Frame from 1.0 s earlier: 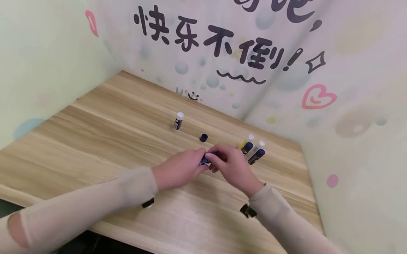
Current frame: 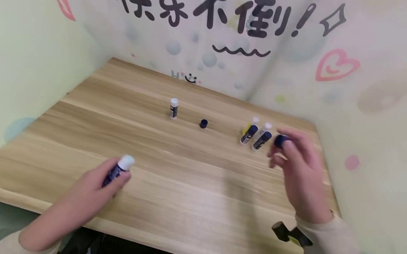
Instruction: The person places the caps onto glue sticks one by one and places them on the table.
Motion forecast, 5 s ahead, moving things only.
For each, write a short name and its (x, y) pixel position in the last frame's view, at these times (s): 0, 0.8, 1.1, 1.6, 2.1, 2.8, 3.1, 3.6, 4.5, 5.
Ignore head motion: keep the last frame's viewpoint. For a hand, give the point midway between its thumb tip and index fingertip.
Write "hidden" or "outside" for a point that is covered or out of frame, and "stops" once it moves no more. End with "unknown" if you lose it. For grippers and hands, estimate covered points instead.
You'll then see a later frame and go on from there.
navy glue stick: (118, 170) (162, 116) (166, 122) stops
navy glue stick: (248, 135) (248, 135) (248, 135) (248, 135) (247, 138) (197, 167) (173, 186) (175, 206) (151, 142) (155, 131)
navy glue stick cap: (280, 141) (202, 136) (198, 137) stops
navy glue stick cap: (253, 129) (253, 129) (253, 129) (253, 129) (252, 131) (210, 157) (182, 182) (185, 205) (214, 163) (200, 152)
left hand: (135, 174) (166, 116) (168, 118) (169, 121) (154, 128) (176, 163) (186, 188) (176, 214) (158, 147) (160, 133)
right hand: (267, 137) (199, 134) (194, 137) (198, 135) (252, 131) (203, 161) (180, 184) (185, 212) (212, 165) (199, 153)

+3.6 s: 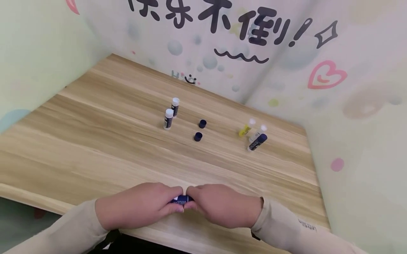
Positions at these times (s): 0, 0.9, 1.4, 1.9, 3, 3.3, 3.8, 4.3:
navy glue stick: (180, 200) (158, 138) (159, 129) (163, 129) stops
navy glue stick: (257, 143) (257, 143) (257, 143) (257, 143) (255, 146) (214, 170) (182, 194) (116, 165)
navy glue stick cap: (190, 199) (216, 159) (201, 150) (195, 147) stops
navy glue stick cap: (263, 138) (263, 138) (263, 138) (263, 138) (260, 142) (224, 160) (194, 189) (265, 146)
left hand: (180, 208) (164, 144) (163, 131) (167, 131) (145, 140) (177, 161) (187, 204) (127, 165)
right hand: (188, 206) (213, 163) (199, 152) (194, 148) (255, 143) (217, 164) (183, 197) (257, 145)

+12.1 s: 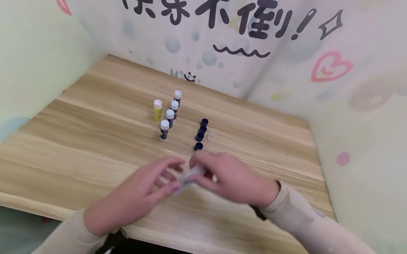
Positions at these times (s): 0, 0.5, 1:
white glue stick: (188, 179) (179, 237) (110, 155)
left hand: (180, 175) (170, 239) (118, 169)
right hand: (194, 172) (188, 235) unknown

